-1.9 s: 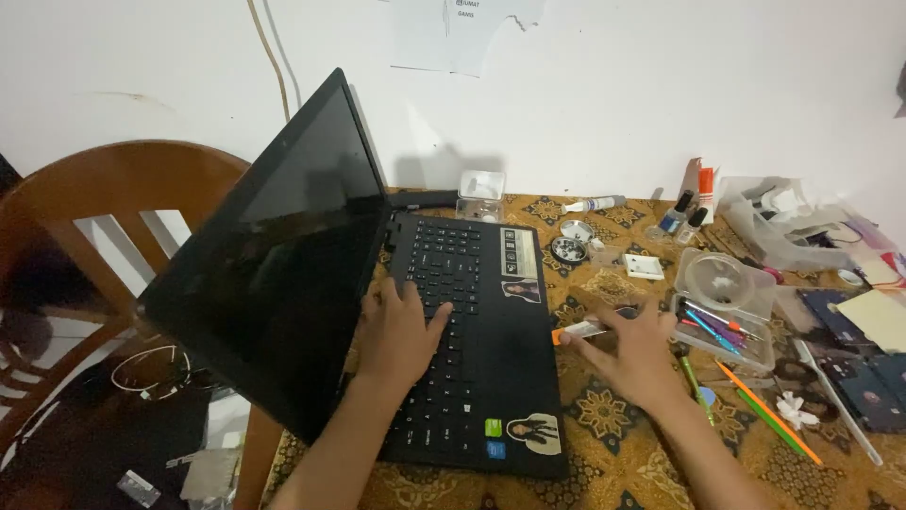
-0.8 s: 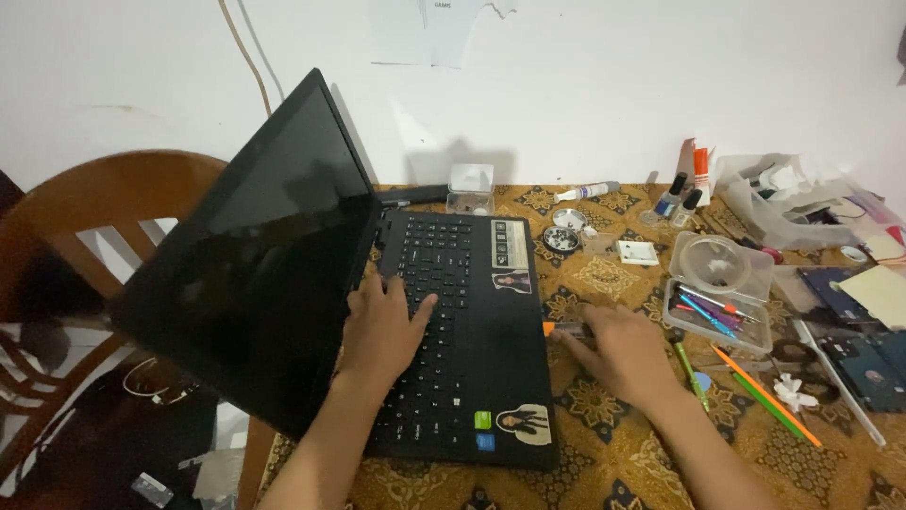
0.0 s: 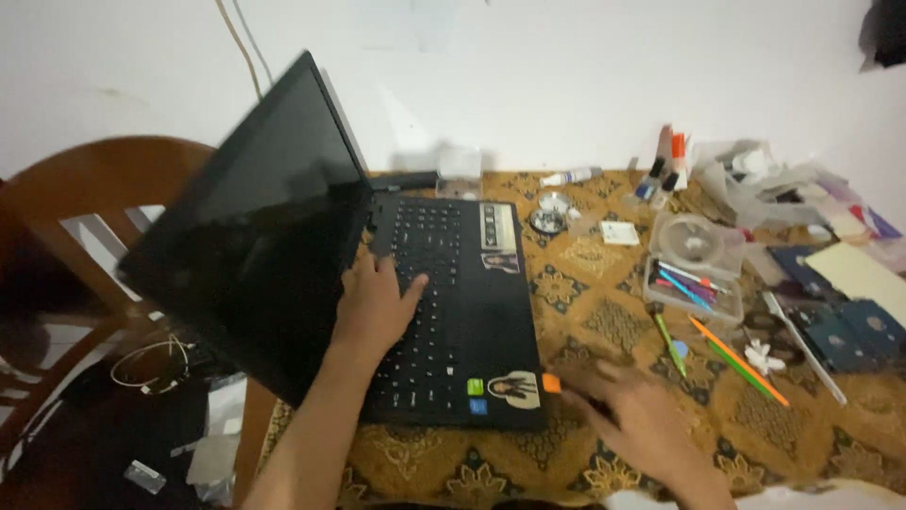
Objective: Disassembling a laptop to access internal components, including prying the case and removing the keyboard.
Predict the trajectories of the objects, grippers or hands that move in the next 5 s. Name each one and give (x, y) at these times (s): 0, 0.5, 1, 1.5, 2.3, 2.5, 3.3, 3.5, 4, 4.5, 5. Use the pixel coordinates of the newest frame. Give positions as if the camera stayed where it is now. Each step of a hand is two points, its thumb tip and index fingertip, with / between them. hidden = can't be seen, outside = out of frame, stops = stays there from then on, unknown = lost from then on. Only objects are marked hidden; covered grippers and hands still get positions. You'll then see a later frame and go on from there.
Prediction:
white pry knife with orange tip: (571, 390) (576, 403) (576, 420) (578, 429) (575, 434) (570, 438) (527, 445) (503, 450) (542, 448) stops
left hand: (424, 278)/(390, 267) (432, 281)/(397, 267) (530, 436)/(559, 388) (542, 439)/(571, 380) (540, 432)/(555, 392) (508, 391)/(514, 350) (305, 362)/(318, 338) (305, 360)/(319, 336) (309, 364)/(317, 342) (313, 364)/(311, 406) (312, 365)/(295, 414)
right hand: (568, 394)/(551, 368) (576, 406)/(551, 374) (569, 420)/(554, 409) (568, 424)/(550, 409) (571, 432)/(555, 410) (568, 439)/(554, 415) (534, 474)/(522, 422) (506, 474)/(503, 421) (537, 462)/(544, 418) (538, 466)/(544, 426) (544, 464)/(548, 434)

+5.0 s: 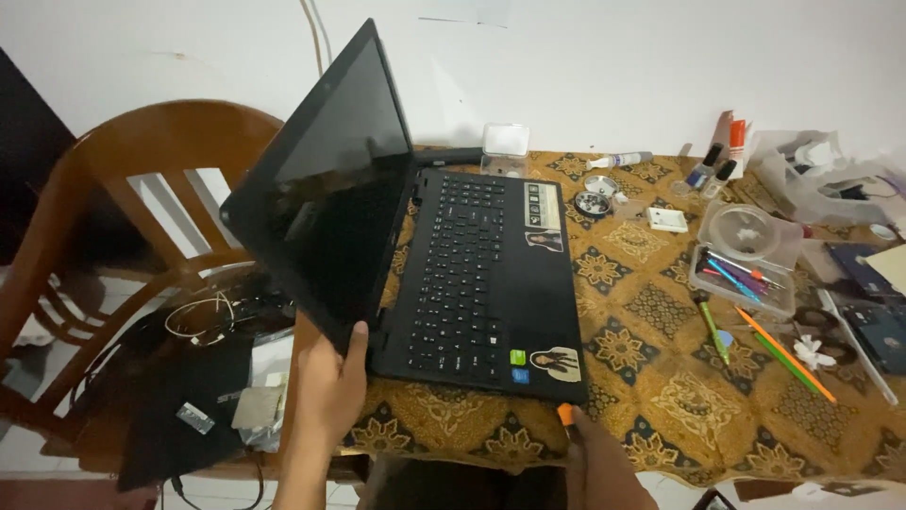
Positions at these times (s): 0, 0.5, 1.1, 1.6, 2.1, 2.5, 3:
white pry knife with orange tip: (572, 432) (567, 430) (546, 429) (569, 426) (578, 447) (583, 486) (598, 500)
left hand: (361, 325)/(345, 369) (361, 326)/(349, 369) (363, 327)/(357, 365) (365, 326)/(353, 367) (364, 324)/(349, 368) (361, 322)/(360, 319) (360, 322)/(362, 325)
right hand: (573, 441)/(578, 413) (566, 436)/(576, 399) (550, 432)/(555, 403) (567, 436)/(584, 406) (566, 455)/(579, 422) (590, 466)/(593, 487) (588, 477)/(605, 496)

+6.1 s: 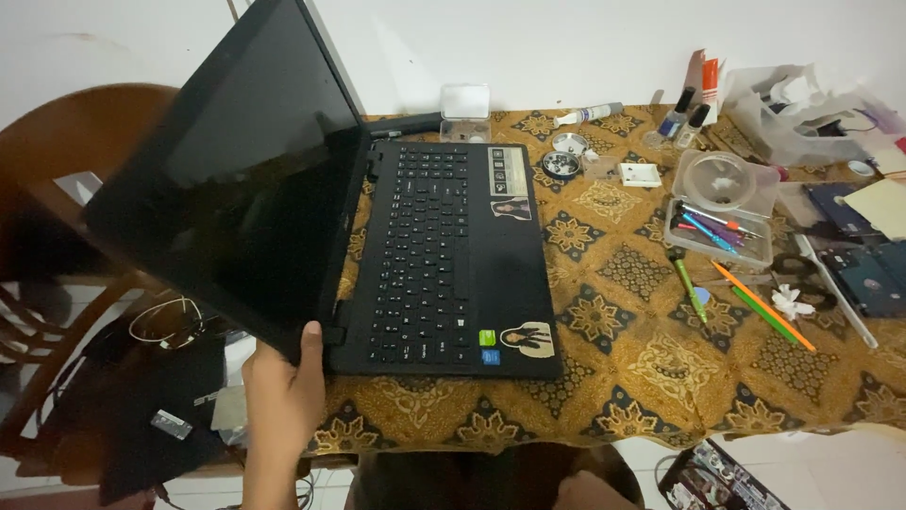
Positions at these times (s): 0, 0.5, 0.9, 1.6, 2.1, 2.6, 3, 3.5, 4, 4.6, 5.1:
white pry knife with orange tip: hidden (541, 431) (528, 438) (500, 437) (466, 439) (443, 439) (416, 440) (366, 438) (371, 439) (386, 449) (614, 412)
left hand: (310, 326)/(308, 351) (313, 324)/(313, 315) (315, 326)/(322, 347) (314, 326)/(314, 364) (313, 327)/(311, 364) (315, 328)/(307, 367) (310, 326)/(309, 366) (309, 327)/(316, 361) (308, 328)/(313, 364) (310, 328)/(314, 362) (376, 349)/(362, 324)
right hand: outside (540, 428)/(539, 416) (517, 396)/(518, 394) (493, 386)/(494, 390) (457, 386)/(463, 388) (441, 383)/(443, 387) (410, 383)/(415, 387) (364, 379)/(368, 387) (364, 382)/(368, 391) (371, 397)/(380, 407) (597, 326)/(590, 332)

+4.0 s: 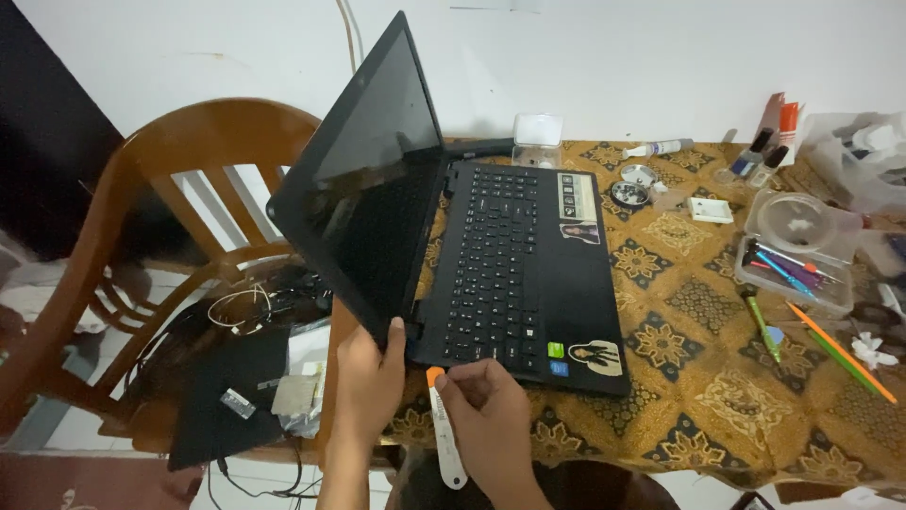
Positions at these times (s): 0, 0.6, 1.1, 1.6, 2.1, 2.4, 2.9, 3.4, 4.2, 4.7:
white pry knife with orange tip: (444, 428) (458, 439) (683, 434) hidden hidden hidden hidden hidden hidden hidden
left hand: (398, 319)/(398, 352) (400, 319)/(399, 350) (466, 342)/(451, 319) (499, 271)/(463, 249) (483, 267)/(457, 248) (480, 264)/(460, 250) (469, 252)/(470, 247) (476, 255)/(478, 261) (475, 271)/(469, 268) (473, 276)/(468, 272)
right hand: (442, 374)/(444, 384) (447, 389)/(454, 400) (670, 348)/(660, 355) (649, 305)/(664, 330) (642, 308)/(652, 328) (650, 313)/(645, 323) (636, 327)/(630, 328) (632, 331)/(621, 334) (612, 349)/(624, 358) (619, 346)/(622, 352)

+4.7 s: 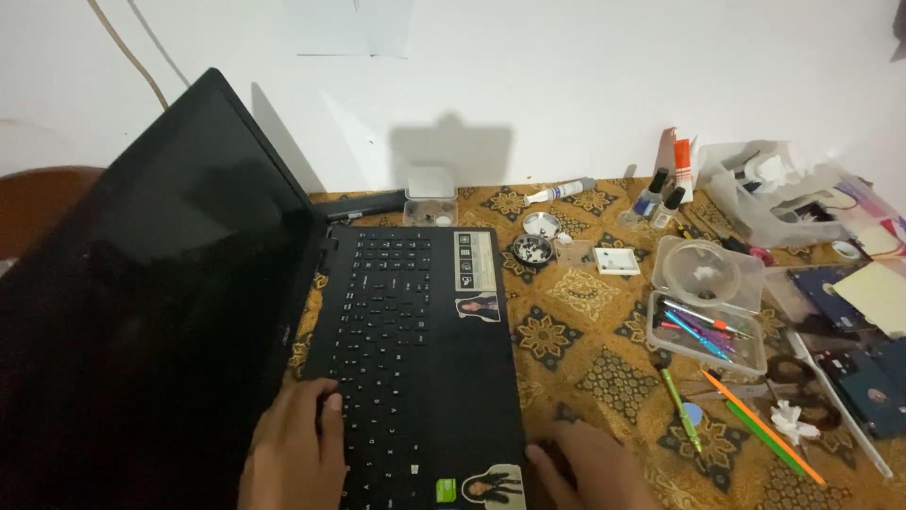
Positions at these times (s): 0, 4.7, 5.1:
left hand: (334, 402)/(334, 390) outside/(337, 473) (463, 496)/(465, 444)
right hand: (528, 449)/(534, 449) (458, 272)/(466, 295) (520, 336)/(538, 361)

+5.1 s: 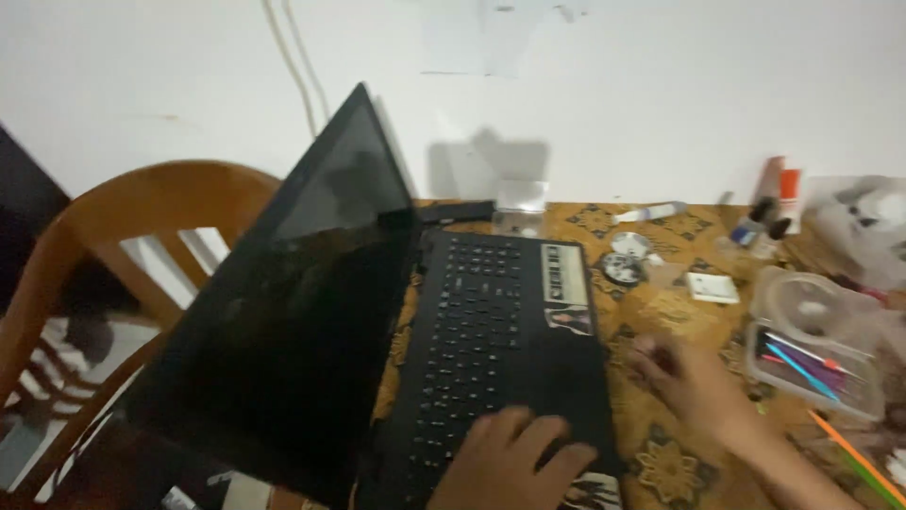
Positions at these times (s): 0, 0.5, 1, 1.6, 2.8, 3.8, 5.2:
black laptop with stickers: (392, 340) (392, 340) (392, 340) (392, 340) (392, 340) (392, 340) (443, 319)
small blue pry pick: hidden (624, 361) (623, 363) (622, 354) hidden hidden (750, 441)
left hand: (594, 501)/(591, 452) (652, 503)/(647, 503) outside/(656, 509) (700, 509)/(660, 502) outside (343, 434)/(331, 401) (220, 265)/(239, 316)
right hand: (629, 356)/(649, 384) (621, 356)/(618, 363) (623, 358)/(618, 366) (620, 354)/(616, 351) (639, 356)/(635, 350) (639, 326)/(635, 319) (752, 406)/(732, 421)

